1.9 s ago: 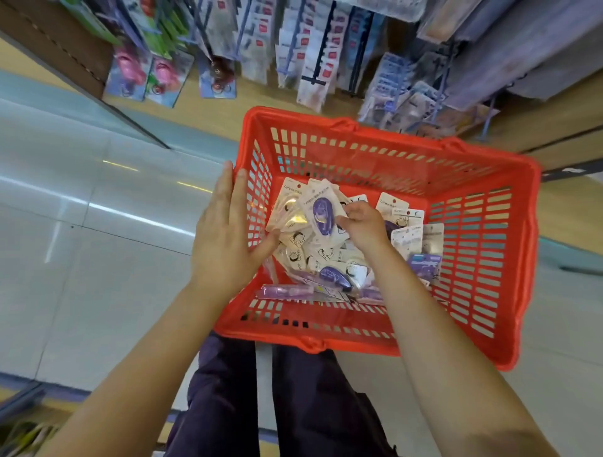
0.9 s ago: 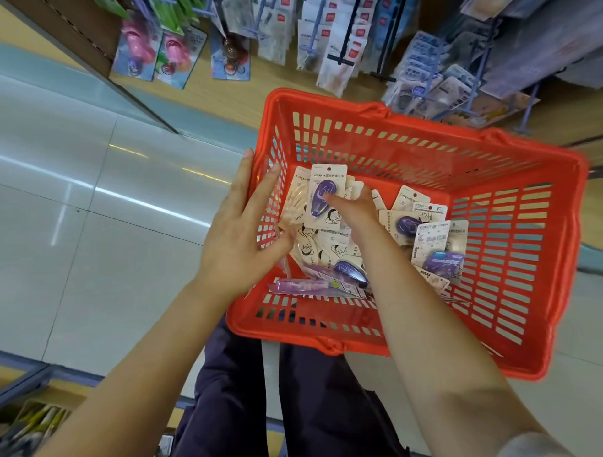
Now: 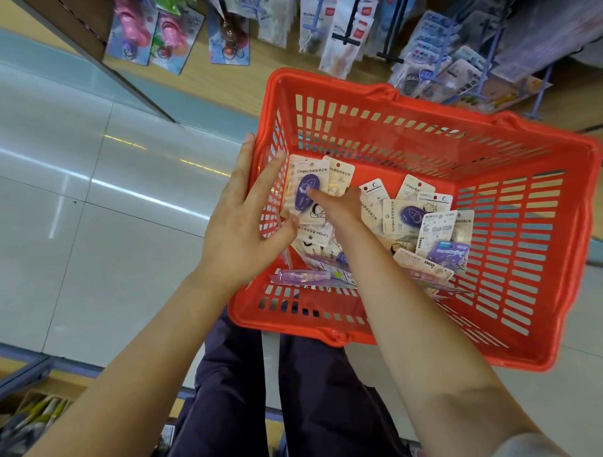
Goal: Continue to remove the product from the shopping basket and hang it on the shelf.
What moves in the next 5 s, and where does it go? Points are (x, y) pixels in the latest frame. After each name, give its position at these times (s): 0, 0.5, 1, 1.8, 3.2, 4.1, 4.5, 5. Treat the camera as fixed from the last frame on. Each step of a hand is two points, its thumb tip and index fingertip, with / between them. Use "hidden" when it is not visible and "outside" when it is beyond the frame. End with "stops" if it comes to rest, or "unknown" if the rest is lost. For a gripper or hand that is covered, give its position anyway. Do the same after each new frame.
purple correction tape pack: (307, 190) (301, 189) (300, 194) (315, 188) (301, 190) (302, 177) (297, 175) (318, 181)
left hand: (293, 214)/(275, 155) (290, 216)/(277, 156) (290, 214)/(265, 145) (290, 208)/(241, 144) (289, 204)/(241, 142) (283, 208)/(240, 142) (277, 206)/(237, 142) (286, 209)/(240, 144)
right hand: (309, 188)/(345, 187) (297, 187)/(334, 177) (291, 203)/(317, 186) (305, 189)/(325, 178) (302, 192)/(342, 173) (298, 182)/(320, 179) (283, 176)/(306, 171) (306, 186)/(318, 174)

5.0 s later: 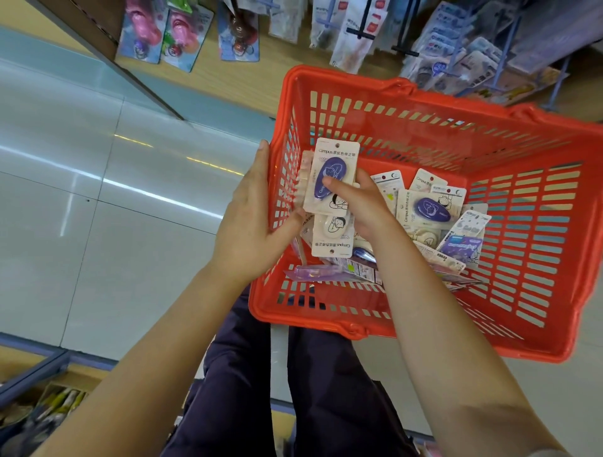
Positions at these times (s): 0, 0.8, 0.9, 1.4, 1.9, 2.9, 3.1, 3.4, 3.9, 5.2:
purple correction tape pack: (331, 176) (440, 164) (467, 170) (367, 185) (226, 156) (256, 165) (246, 148) hidden hidden hidden
white correction tape pack: hidden (336, 179) (336, 179) (326, 175) (318, 173) (321, 173) (346, 159) hidden hidden hidden
left hand: (304, 204)/(258, 142) (369, 240)/(375, 217) (364, 228)/(371, 207) (384, 185)/(363, 158) (239, 140)/(217, 132) (267, 157)/(237, 129) (256, 138)/(222, 112) unknown
right hand: (319, 182)/(331, 170) (424, 168)/(431, 156) (449, 172)/(456, 160) (379, 181)/(377, 174) (305, 160)/(331, 173) (312, 177)/(328, 165) (341, 165)/(350, 144) unknown

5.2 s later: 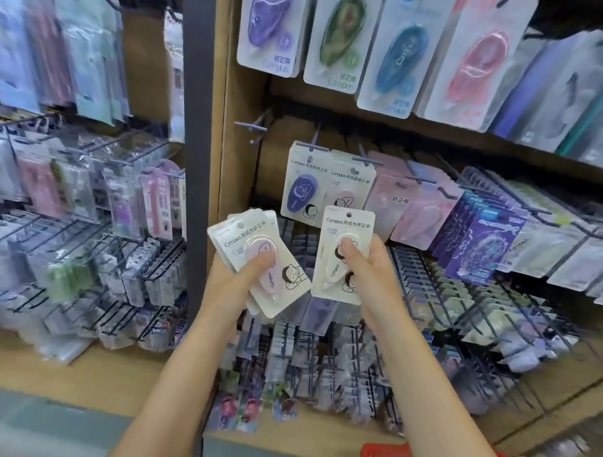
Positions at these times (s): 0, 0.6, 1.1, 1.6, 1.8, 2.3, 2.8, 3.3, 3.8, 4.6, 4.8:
purple correction tape pack: hidden hidden hidden hidden hidden (258, 242) (281, 238) (289, 245) (302, 230) (306, 193) (305, 177)
white correction tape pack: (342, 254) (330, 224) (254, 181) (252, 165) stops
pink correction tape pack: (267, 266) (261, 251) (190, 244) (177, 244) (192, 241) (331, 211) (365, 210) (353, 195) stops
pink correction tape pack: hidden hidden hidden hidden hidden hidden hidden hidden (274, 261) (253, 233) (261, 235)
white correction tape pack: hidden hidden hidden hidden hidden hidden hidden hidden (255, 219) (219, 210) (222, 213)
left hand: (276, 257)/(263, 235) (272, 245)/(261, 219) (212, 242)/(210, 225) (219, 239)/(209, 217) (230, 233)/(225, 214) (277, 228)/(261, 215) (288, 220)/(282, 206) (297, 233)/(282, 219) (283, 220)/(272, 218) (259, 218)/(238, 210) (272, 221)/(234, 211)
right hand: (342, 238)/(341, 232) (336, 202)/(327, 211) (257, 178)/(259, 175) (267, 190)/(282, 190) (240, 239)/(245, 241) (335, 225)/(338, 222) (355, 220)/(356, 220) (350, 233)/(362, 231) (309, 244)/(309, 241) (308, 205)/(309, 225) (320, 225)/(326, 243)

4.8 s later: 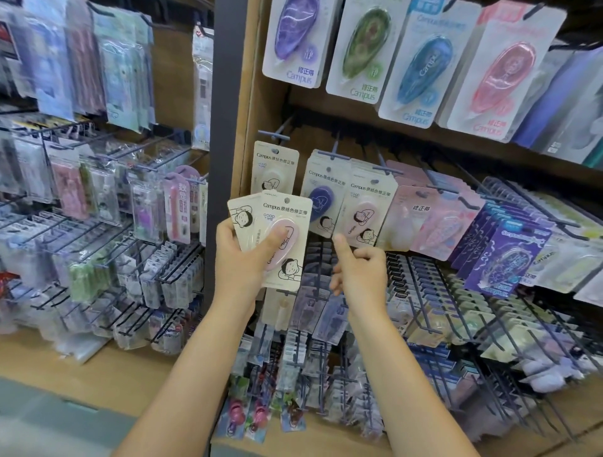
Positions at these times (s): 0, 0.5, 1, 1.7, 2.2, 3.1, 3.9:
pink correction tape pack: (281, 241) (362, 233) (371, 218) (365, 208) stops
white correction tape pack: (243, 219) (307, 239) (309, 237) (312, 228) (279, 200) (278, 210) (275, 186)
left hand: (293, 227)/(254, 217) (308, 235)/(297, 217) (313, 231)/(304, 210) (310, 228)/(299, 214) (265, 225)/(265, 222) (276, 219)/(271, 206) (263, 192)/(257, 177)
right hand: (338, 232)/(344, 251) (368, 234)/(374, 234) (380, 223)/(385, 223) (332, 226)/(327, 230) (288, 198)/(290, 191) (279, 209)/(282, 201) (285, 185)/(281, 197)

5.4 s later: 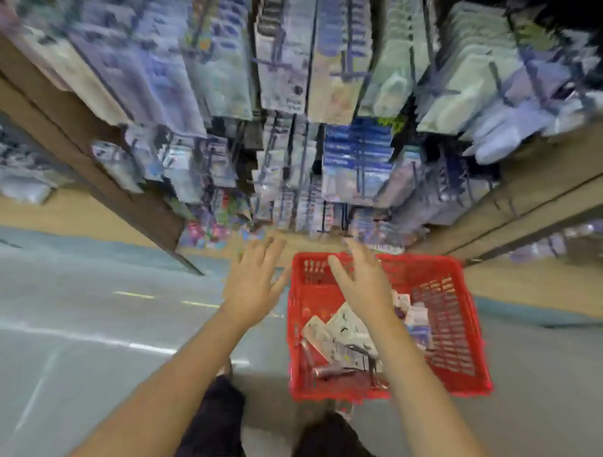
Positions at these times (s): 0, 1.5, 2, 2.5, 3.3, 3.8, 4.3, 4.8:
bunch of correction tape packs: hidden (334, 330) (338, 334) (347, 304) (326, 325) (338, 321) (347, 318) (342, 321)
left hand: (287, 268)/(280, 244) (329, 341)/(297, 310) (330, 336)/(299, 307) (336, 327)/(306, 303) stops
right hand: (331, 255)/(342, 242) (341, 339)/(344, 309) (341, 339)/(350, 320) (349, 311)/(363, 298) (325, 339)/(340, 310) (337, 324)/(346, 307) (346, 322)/(357, 295) (339, 325)/(348, 305)

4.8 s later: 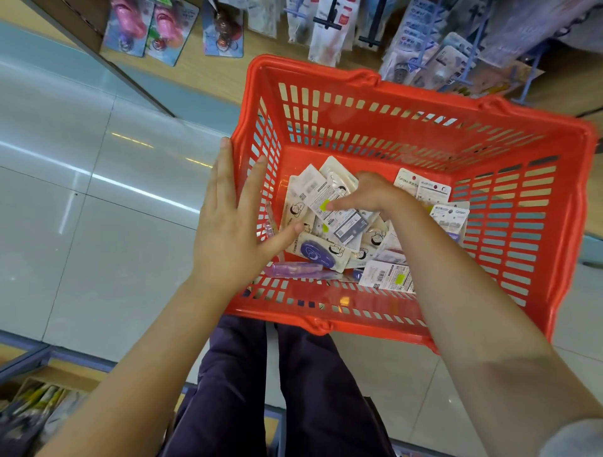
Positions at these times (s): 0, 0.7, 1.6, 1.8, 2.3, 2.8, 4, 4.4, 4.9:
bunch of correction tape packs: (330, 205) (366, 224) (479, 261) (528, 263) outside hidden hidden hidden hidden
white correction tape pack: (339, 177) (419, 211) (566, 266) outside hidden hidden hidden hidden hidden
left hand: (298, 215)/(256, 158) (311, 216)/(273, 155) (379, 216)/(375, 209) (416, 202)/(402, 183) outside unknown
right hand: (321, 209)/(346, 185) (376, 236)/(382, 212) (502, 266)/(509, 240) (555, 264)/(559, 231) outside unknown

